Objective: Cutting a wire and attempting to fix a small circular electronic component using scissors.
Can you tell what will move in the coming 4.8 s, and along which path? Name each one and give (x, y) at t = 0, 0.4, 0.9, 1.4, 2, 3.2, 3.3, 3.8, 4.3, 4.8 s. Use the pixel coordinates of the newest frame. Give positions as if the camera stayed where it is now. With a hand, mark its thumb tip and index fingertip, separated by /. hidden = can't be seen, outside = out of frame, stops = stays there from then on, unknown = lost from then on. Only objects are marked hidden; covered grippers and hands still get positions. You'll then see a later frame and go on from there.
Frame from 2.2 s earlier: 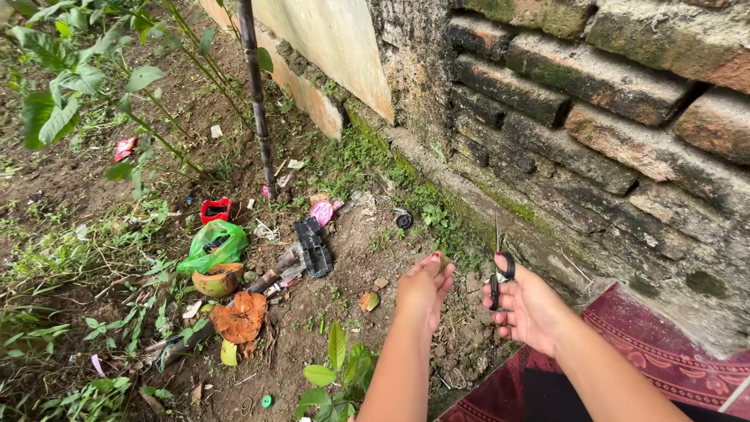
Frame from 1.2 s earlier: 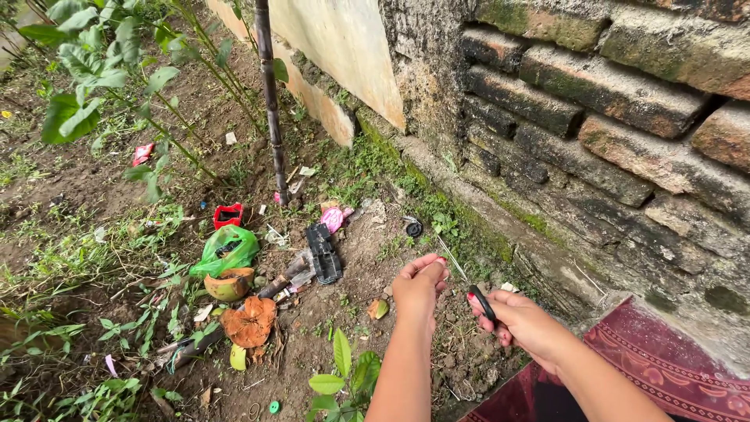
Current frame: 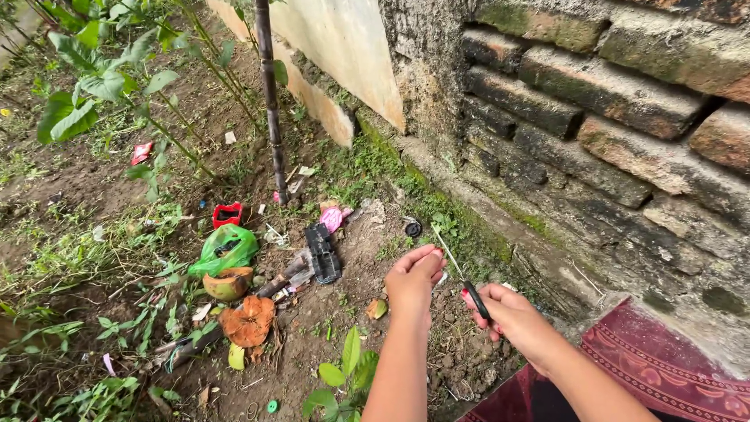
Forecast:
left hand: (438, 254)/(433, 247) (436, 251)/(432, 245) (433, 255)/(430, 244) (421, 255)/(418, 240) (422, 251)/(415, 245) (428, 251)/(420, 245) (429, 251)/(421, 245) (432, 250)/(424, 248) (437, 250)/(429, 248) (431, 253)/(421, 250)
right hand: (476, 295)/(469, 306) (477, 300)/(473, 310) (471, 304)/(471, 311) (473, 308)/(475, 311) (469, 310)/(471, 311) (474, 314)/(473, 315) (471, 312)/(468, 316) (474, 307)/(472, 309) stops

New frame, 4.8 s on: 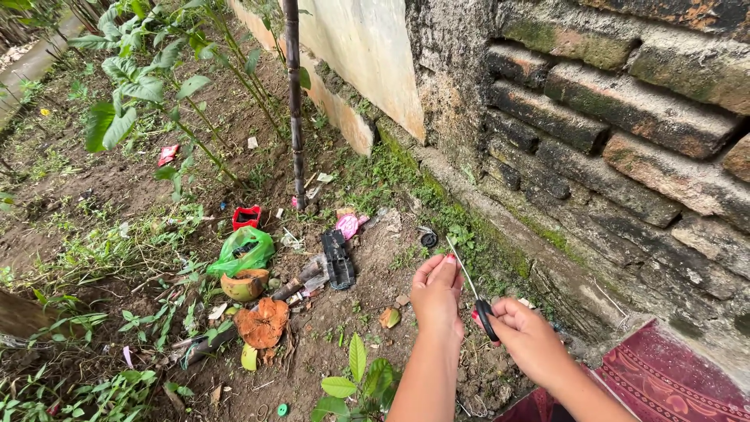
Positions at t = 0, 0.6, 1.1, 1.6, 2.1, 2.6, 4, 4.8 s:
black-handled scissors: (476, 295) (478, 291) (476, 290) (477, 292) (542, 253) (593, 226) (587, 223) (548, 243)
left hand: (449, 262)/(439, 259) (453, 260)/(444, 256) (449, 259)/(441, 256) (448, 259)/(440, 256) (429, 251)/(435, 251) (422, 254)/(428, 251) (421, 260)/(417, 254) (419, 276)/(412, 256)
right hand: (486, 317)/(481, 320) (490, 316)/(492, 320) (490, 316)/(492, 316) (490, 316)/(494, 315) (564, 261)/(532, 289) (631, 237)/(574, 262) (600, 236)/(573, 253) (562, 263)/(540, 274)

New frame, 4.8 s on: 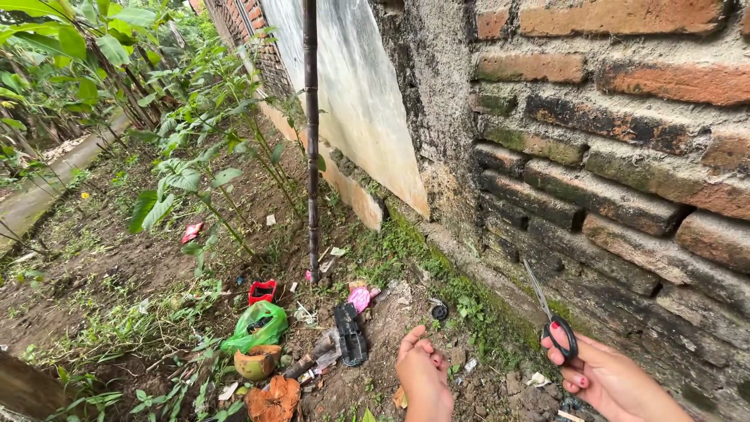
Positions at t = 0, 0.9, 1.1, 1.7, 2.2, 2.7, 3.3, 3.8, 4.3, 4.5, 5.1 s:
black-handled scissors: (550, 314) (558, 318) (555, 317) (550, 324) (549, 327) (545, 329) (549, 329) (547, 329) (549, 330) (549, 331) (543, 333)
left hand: (429, 349)/(421, 328) (429, 349)/(423, 329) (428, 347)/(423, 328) (427, 345)/(420, 329) (426, 346)/(420, 329) (427, 347)/(422, 327) (429, 345)/(423, 326) (428, 344)/(423, 325) (434, 344)/(428, 324) (450, 340)/(443, 311) (448, 326)/(439, 310)
right hand: (565, 334)/(546, 345) (563, 325)/(551, 342) (562, 325)/(550, 344) (557, 336)/(545, 353) (555, 339)/(542, 354) (559, 337)/(544, 356) (561, 338)/(548, 358) (562, 341)/(546, 359) (565, 341)/(550, 360) (565, 345)/(551, 361) (556, 346)/(544, 367)

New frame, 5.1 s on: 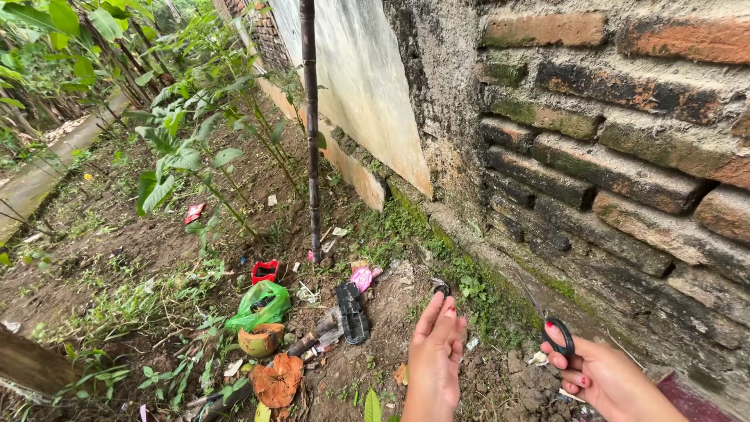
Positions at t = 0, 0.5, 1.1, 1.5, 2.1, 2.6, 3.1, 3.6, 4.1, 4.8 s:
black-handled scissors: (546, 319) (547, 317) (556, 297) (542, 305) (539, 328) (531, 341) (510, 331) (514, 324) (513, 319) (516, 326)
left hand: (448, 312)/(439, 295) (439, 303)/(448, 302) (466, 327)/(472, 322) (477, 350)/(483, 350) (440, 324)/(444, 321) (413, 298)/(417, 293) (395, 307)/(400, 298) (396, 311)/(401, 302) (399, 312)/(407, 307) (402, 312)/(409, 308)
right hand: (558, 332)/(545, 352) (562, 334)/(554, 351) (565, 317)/(559, 323) (550, 328)/(538, 330) (550, 338)/(540, 355) (533, 342)/(530, 361) (508, 330)/(509, 344) (515, 325)/(516, 345) (515, 320)/(517, 336) (519, 330)/(524, 349)

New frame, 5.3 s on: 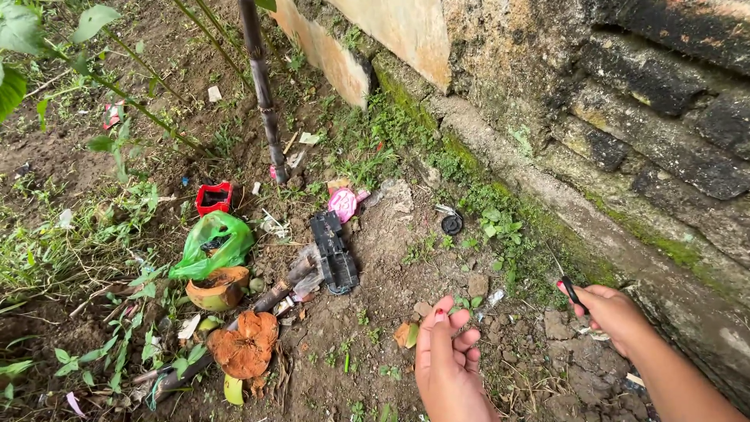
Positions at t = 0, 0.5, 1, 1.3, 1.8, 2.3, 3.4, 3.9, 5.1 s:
black-handled scissors: (564, 277) (562, 280) (570, 294) (569, 293) (562, 294) (564, 303) (518, 323) (548, 308) (534, 308)
left hand: (439, 317)/(445, 300) (439, 321)/(446, 306) (442, 319)/(449, 305) (443, 320)/(452, 306) (446, 321)/(453, 306) (446, 321)/(455, 305) (452, 321)/(462, 307) stops
right hand: (570, 287)/(572, 304) (568, 290)/(568, 304) (577, 296)/(575, 322) (570, 296)/(576, 320) (564, 298)/(566, 312) (570, 304)/(573, 333) (519, 328)/(531, 345) (543, 308)/(566, 334) (542, 313)/(552, 328)

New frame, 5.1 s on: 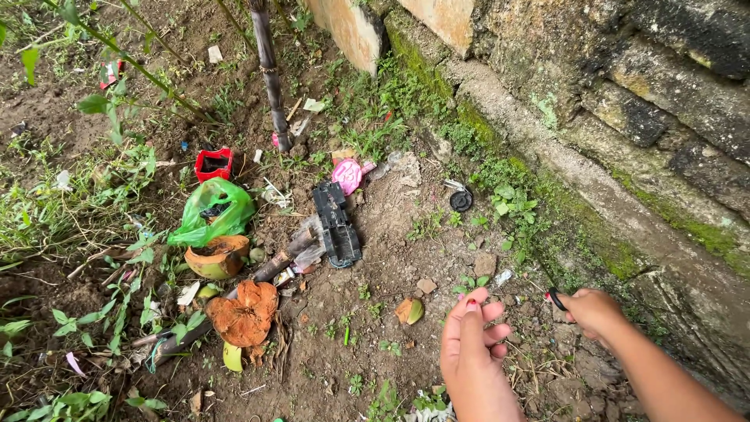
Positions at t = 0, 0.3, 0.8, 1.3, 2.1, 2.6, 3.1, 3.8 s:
black-handled scissors: (550, 291) (551, 290) (546, 281) (533, 271) (536, 293) (660, 415) (722, 368) (570, 243)
left hand: (469, 307)/(481, 293) (471, 308)/(481, 292) (473, 308)/(485, 294) (473, 309)/(484, 293) (463, 316)/(468, 299) (488, 314)/(499, 289) (453, 310)/(459, 293) (428, 293)/(440, 278)
right hand: (557, 297)/(566, 313) (556, 295)/(565, 310) (549, 277)/(551, 306) (540, 265)/(530, 283) (556, 319)/(550, 325) outside outside (581, 248)/(573, 270)

